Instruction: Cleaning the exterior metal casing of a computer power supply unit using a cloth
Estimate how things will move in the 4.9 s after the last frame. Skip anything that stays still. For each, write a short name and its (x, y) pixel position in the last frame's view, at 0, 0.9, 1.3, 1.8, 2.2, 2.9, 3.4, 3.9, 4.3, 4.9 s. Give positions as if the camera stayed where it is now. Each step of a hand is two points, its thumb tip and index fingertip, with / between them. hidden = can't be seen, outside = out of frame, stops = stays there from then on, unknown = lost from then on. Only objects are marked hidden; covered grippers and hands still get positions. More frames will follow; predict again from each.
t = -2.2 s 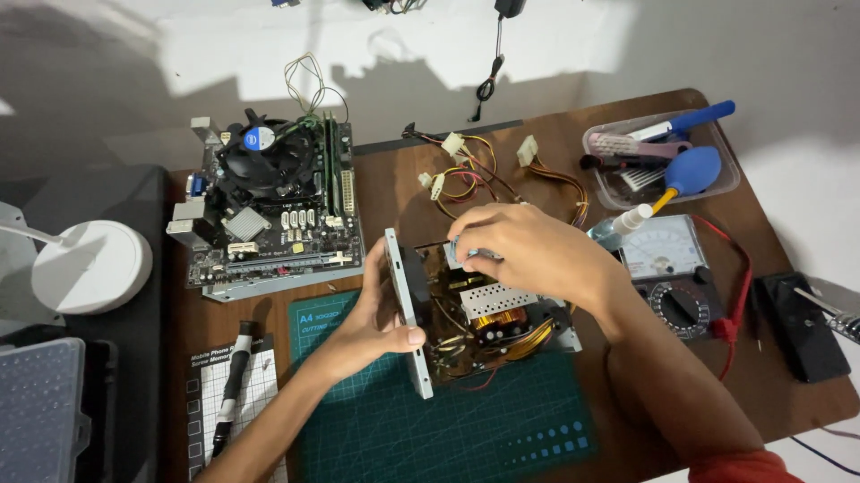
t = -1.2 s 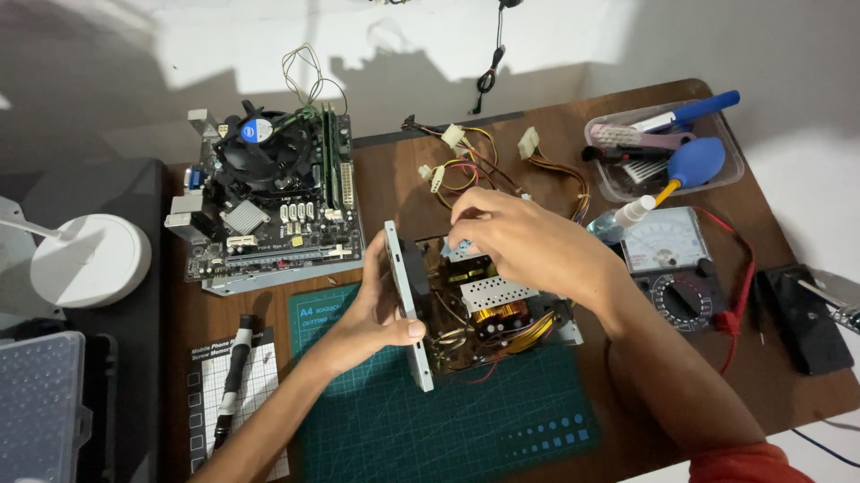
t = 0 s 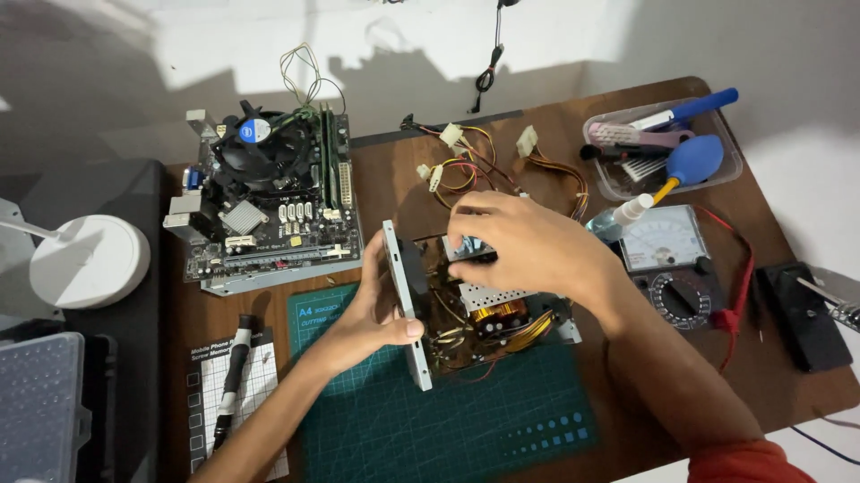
small light blue cloth: (468, 247) (461, 248) (473, 251) (490, 235) (491, 238) (487, 234) (459, 244) (493, 237) (494, 237) (471, 241)
right hand: (464, 266)/(465, 252) (467, 248)/(459, 253) (472, 260)/(455, 253) (489, 244)/(477, 243) (497, 247)/(476, 242) (487, 231)/(475, 232) (462, 262)/(467, 261) (496, 237)/(490, 235) (501, 249)/(493, 238) (477, 255)/(466, 237)

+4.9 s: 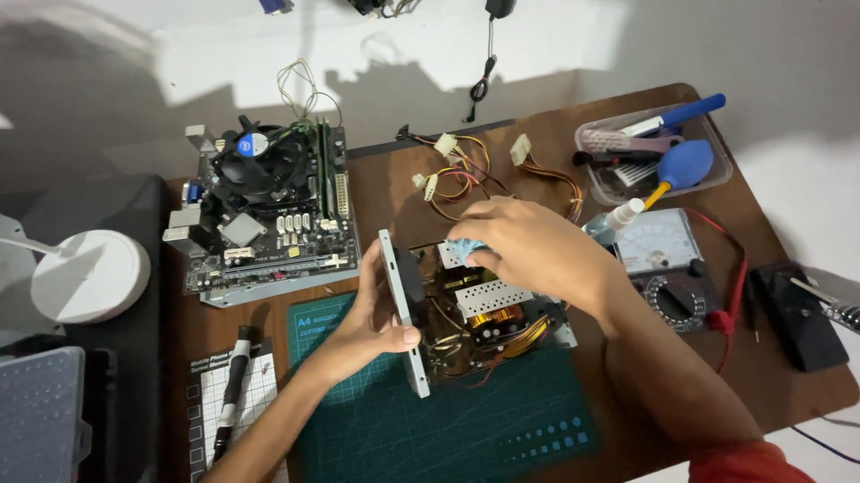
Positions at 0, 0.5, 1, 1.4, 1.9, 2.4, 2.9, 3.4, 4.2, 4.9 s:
small light blue cloth: (465, 248) (449, 253) (467, 275) (477, 293) (470, 284) (494, 285) (501, 284) (498, 276) (477, 255) (462, 252)
right hand: (471, 262)/(460, 244) (454, 260)/(444, 247) (464, 291)/(459, 278) (472, 316)/(476, 295) (459, 302)/(456, 293) (497, 300)/(491, 294) (503, 293)/(502, 292) (506, 278)/(498, 281) (486, 273)/(456, 250) (471, 252)/(450, 253)

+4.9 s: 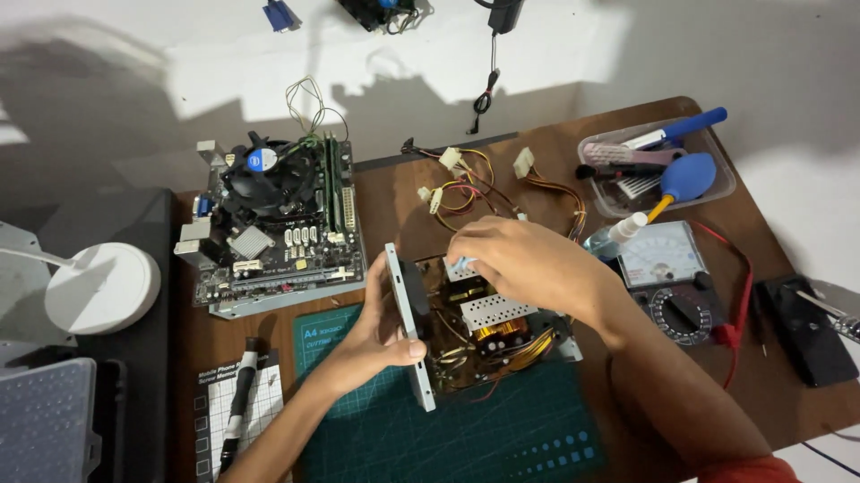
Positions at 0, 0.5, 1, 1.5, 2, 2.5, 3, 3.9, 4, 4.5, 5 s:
right hand: (475, 263)/(454, 265) (471, 272)/(447, 258) (479, 273)/(464, 274) (498, 270)/(475, 278) (486, 266)/(453, 262) (481, 284)/(453, 259) (471, 283)/(460, 278) (461, 281)/(446, 259) (461, 276)/(447, 259) stops

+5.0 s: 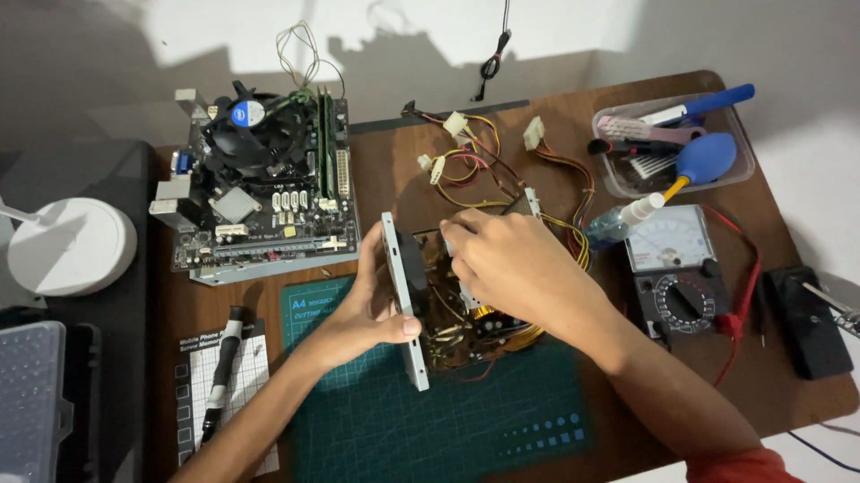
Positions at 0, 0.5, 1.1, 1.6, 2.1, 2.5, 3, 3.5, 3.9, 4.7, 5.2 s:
small light blue cloth: hidden (459, 248) (459, 241) (460, 247) (443, 228) (442, 229) (465, 237) (489, 245) (463, 242) (466, 244) (468, 251)
right hand: (459, 251)/(452, 240) (482, 262)/(445, 233) (492, 250)/(462, 245) (474, 258)/(452, 237) (471, 239)/(447, 242) (479, 240)/(453, 248) (469, 246)/(447, 247) (484, 252)/(472, 250) (478, 241)/(467, 242) (482, 237)/(476, 245) (479, 253)/(471, 258)

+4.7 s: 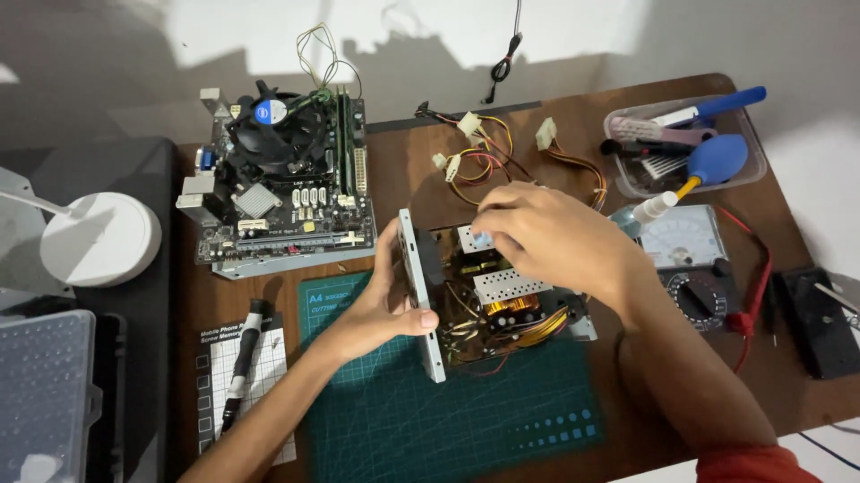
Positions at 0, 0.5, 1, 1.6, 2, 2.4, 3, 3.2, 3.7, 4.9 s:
small light blue cloth: (481, 240) (483, 247) (482, 242) (475, 241) (477, 234) (484, 220) (493, 237) (481, 241) (479, 245) (474, 238)
right hand: (497, 233)/(491, 241) (495, 249)/(486, 254) (497, 242)/(485, 251) (483, 257)/(474, 241) (508, 231)/(486, 245) (515, 220)/(476, 239) (513, 235)/(483, 208) (502, 238)/(480, 213) (494, 278)/(470, 230) (492, 240)/(477, 231)

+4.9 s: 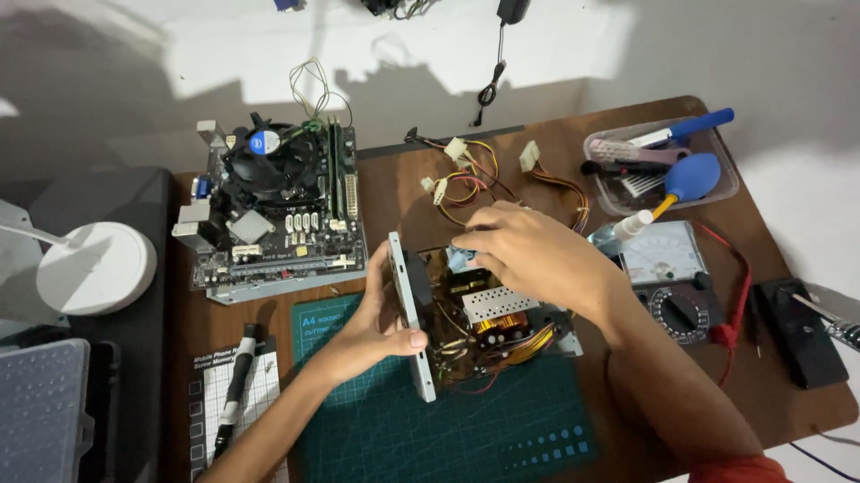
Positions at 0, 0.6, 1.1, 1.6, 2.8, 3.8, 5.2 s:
right hand: (478, 259)/(464, 250) (472, 249)/(463, 251) (476, 251)/(461, 236) (472, 271)/(471, 265) (477, 257)/(486, 268) (483, 255)/(475, 268) (504, 253)/(491, 253)

